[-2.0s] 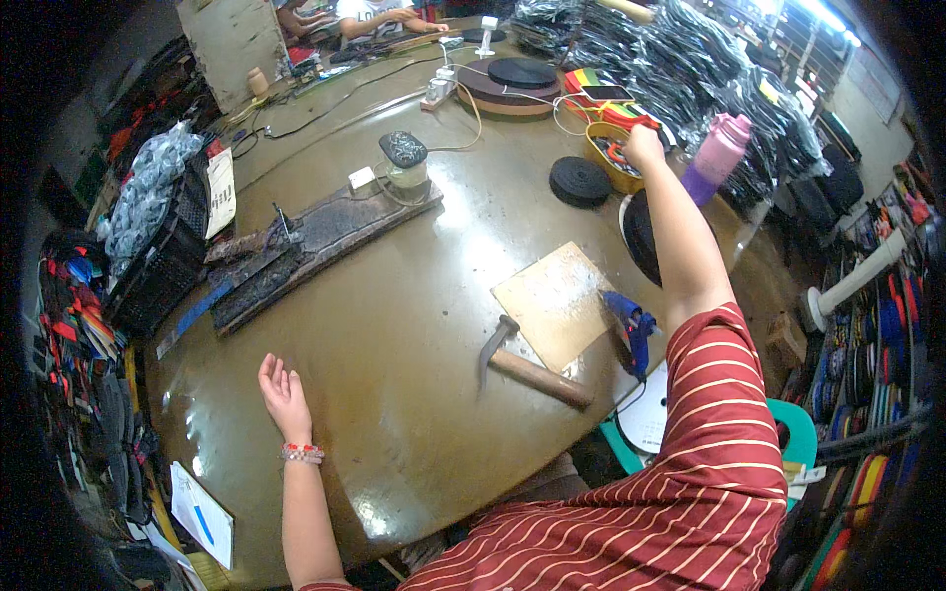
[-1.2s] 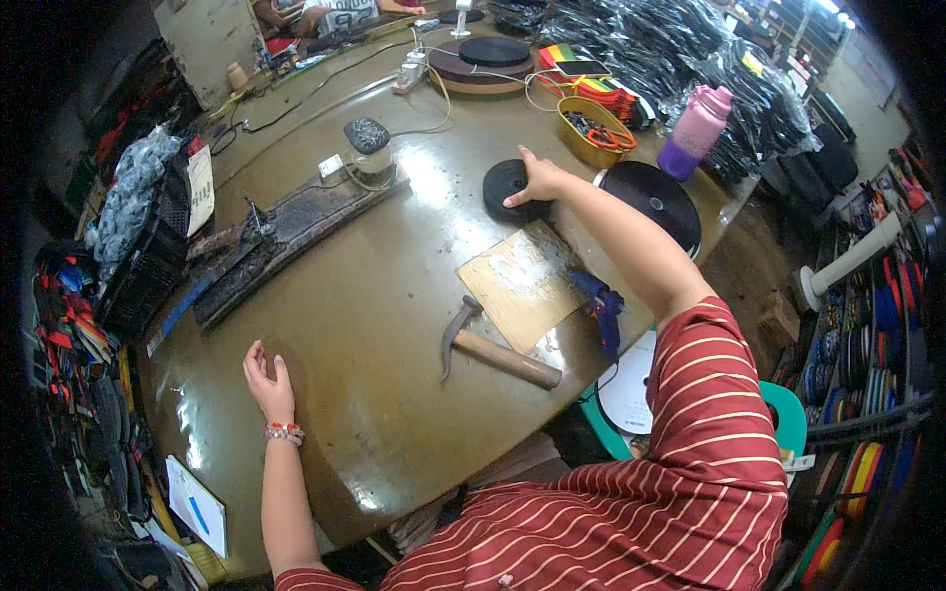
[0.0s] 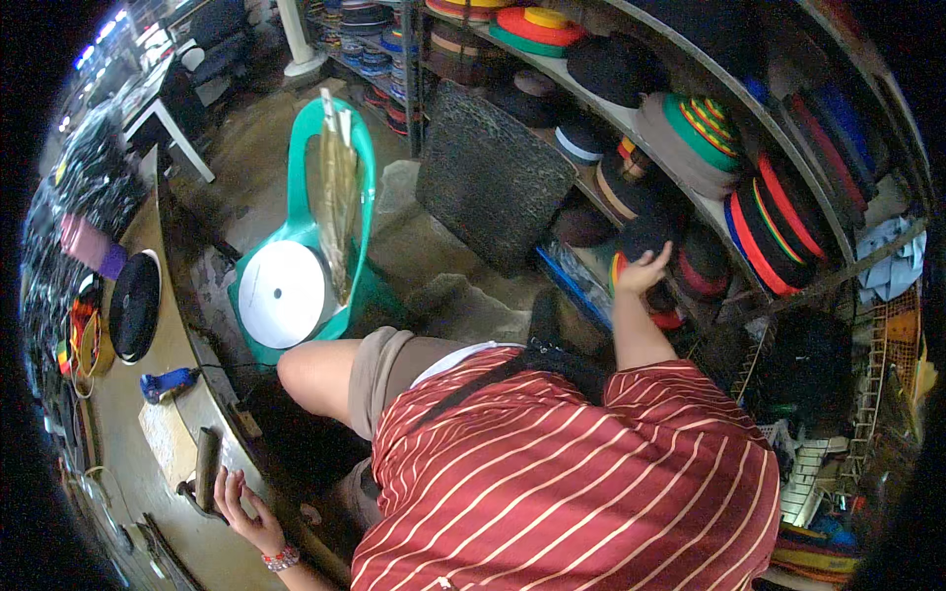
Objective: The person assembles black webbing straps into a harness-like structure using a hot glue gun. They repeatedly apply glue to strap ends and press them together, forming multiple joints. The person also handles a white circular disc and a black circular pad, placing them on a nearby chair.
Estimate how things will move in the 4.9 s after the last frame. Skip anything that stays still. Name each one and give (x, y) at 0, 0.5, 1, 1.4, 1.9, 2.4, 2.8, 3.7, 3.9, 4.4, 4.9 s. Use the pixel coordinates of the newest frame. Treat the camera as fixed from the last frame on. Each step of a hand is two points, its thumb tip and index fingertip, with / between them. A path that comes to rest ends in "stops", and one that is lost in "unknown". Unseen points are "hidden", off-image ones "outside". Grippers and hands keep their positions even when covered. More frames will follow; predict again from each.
black webbing roll: (645, 241) (705, 245) hidden hidden hidden hidden hidden hidden hidden hidden hidden
green plastic chair: (313, 251) (313, 251) (313, 251) (302, 244) (298, 230) (299, 228) (298, 225) (300, 216) stops
large spool with white disc cover: (281, 294) (281, 294) (281, 294) (281, 294) (281, 294) (281, 294) (281, 294) (264, 262) (259, 260) (194, 199) (149, 261)
large black tape roll on white disc: (135, 306) (135, 306) (135, 306) (135, 306) (135, 306) (135, 306) (135, 306) (135, 306) (144, 305) (152, 310) (145, 333)
left hand: (238, 491)/(228, 474) (230, 503)/(220, 490) (244, 489)/(237, 476) (250, 485)/(241, 471) (256, 495)/(250, 485) (254, 493)/(249, 487) (258, 490)/(253, 485) (150, 381)/(156, 389) (157, 378)/(157, 379) (162, 384)/(166, 390) (154, 356)/(161, 368)
right hand: (645, 255)/(666, 246) (713, 255)/(725, 264) (362, 213)/(371, 211) (357, 209)/(358, 199) (328, 172)/(331, 171) (328, 174)/(331, 171) (324, 174)/(333, 169) (309, 267)/(316, 266) (312, 261)/(311, 257) (269, 186)/(269, 189) (214, 234)/(215, 240)

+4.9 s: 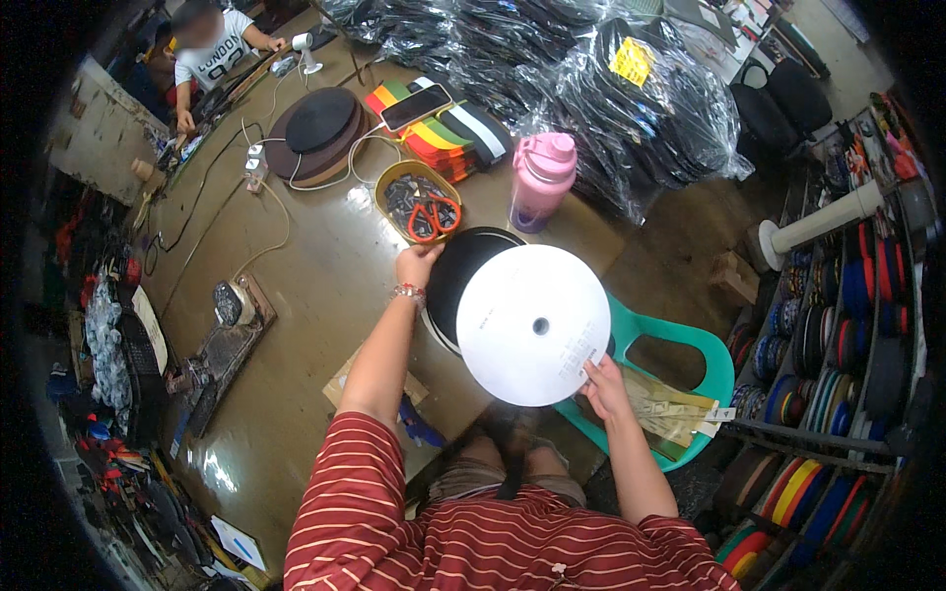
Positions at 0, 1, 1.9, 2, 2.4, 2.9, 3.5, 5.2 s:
large spool with white disc cover: (537, 325) (478, 296) (638, 340) (729, 365) hidden hidden hidden hidden
left hand: (441, 248)/(433, 252) (408, 290)/(409, 286) (585, 313)/(586, 273) (678, 325)/(683, 287) unknown
right hand: (584, 360)/(581, 347) (509, 328)/(533, 326) (661, 398)/(707, 379) (743, 437)/(783, 420) unknown

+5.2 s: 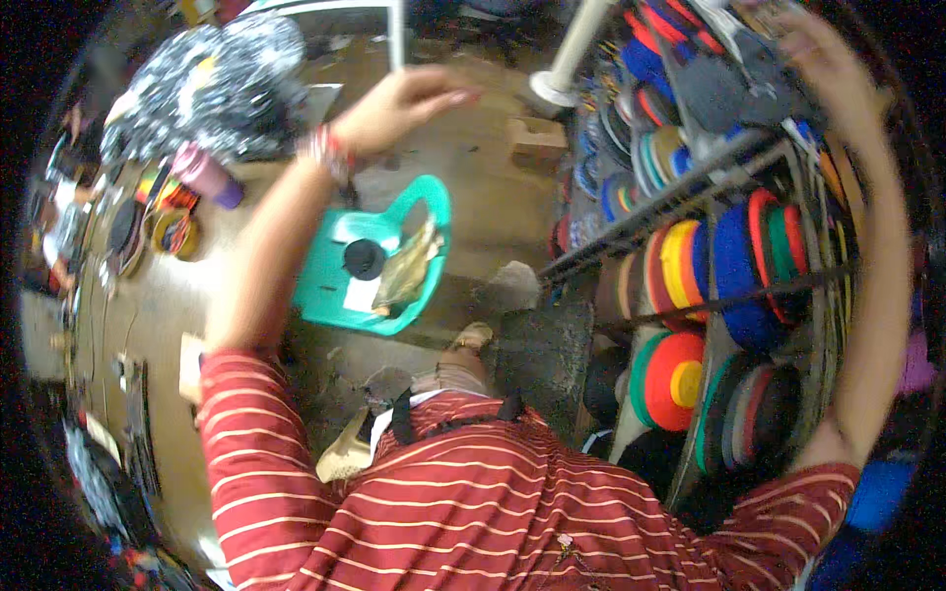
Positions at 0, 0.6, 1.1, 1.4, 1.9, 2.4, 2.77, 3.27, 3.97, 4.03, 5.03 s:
bundle of yellowish pattern strips: (408, 269) (406, 280) (257, 330) (217, 540) hidden hidden hidden hidden hidden hidden hidden
small stack of black webbing rolls: (364, 260) (364, 260) (364, 260) (364, 260) (364, 260) (364, 260) (364, 260) (364, 260) (363, 213) (370, 210) outside
left hand: (463, 104)/(471, 95) (317, 385)/(319, 379) (323, 328)/(269, 330) (254, 540)/(245, 543) unknown

